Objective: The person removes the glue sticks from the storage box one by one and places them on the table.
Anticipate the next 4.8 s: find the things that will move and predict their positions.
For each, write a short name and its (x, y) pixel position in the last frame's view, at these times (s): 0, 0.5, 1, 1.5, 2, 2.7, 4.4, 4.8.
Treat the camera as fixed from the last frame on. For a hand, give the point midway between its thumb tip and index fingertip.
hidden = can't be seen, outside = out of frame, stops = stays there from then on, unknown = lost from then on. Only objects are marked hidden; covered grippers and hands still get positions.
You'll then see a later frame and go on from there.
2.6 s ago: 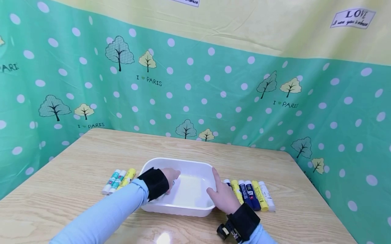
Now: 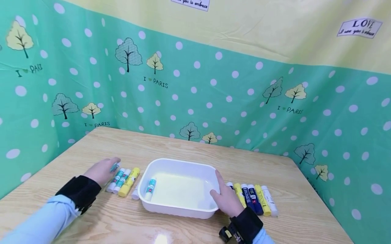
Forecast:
teal and white glue stick: (113, 169) (114, 171) (114, 176) (115, 178) (115, 178) hidden (116, 180) (116, 180)
teal and white glue stick: (150, 189) (150, 189) (150, 189) (150, 189) (150, 189) (150, 189) hidden (164, 194)
left hand: (114, 168) (114, 171) (114, 173) (116, 174) (119, 170) (129, 159) (159, 184) (168, 186)

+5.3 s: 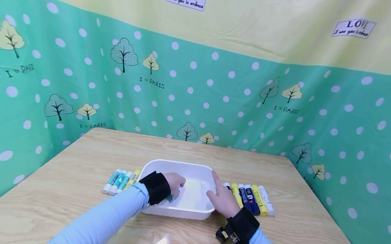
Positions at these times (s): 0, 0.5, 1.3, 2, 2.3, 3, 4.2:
teal and white glue stick: (171, 197) (183, 185) (162, 160) (117, 159) (110, 165) (108, 174) (106, 179)
left hand: (175, 194) (187, 186) (169, 157) (121, 159) (115, 163) (113, 170) (109, 176)

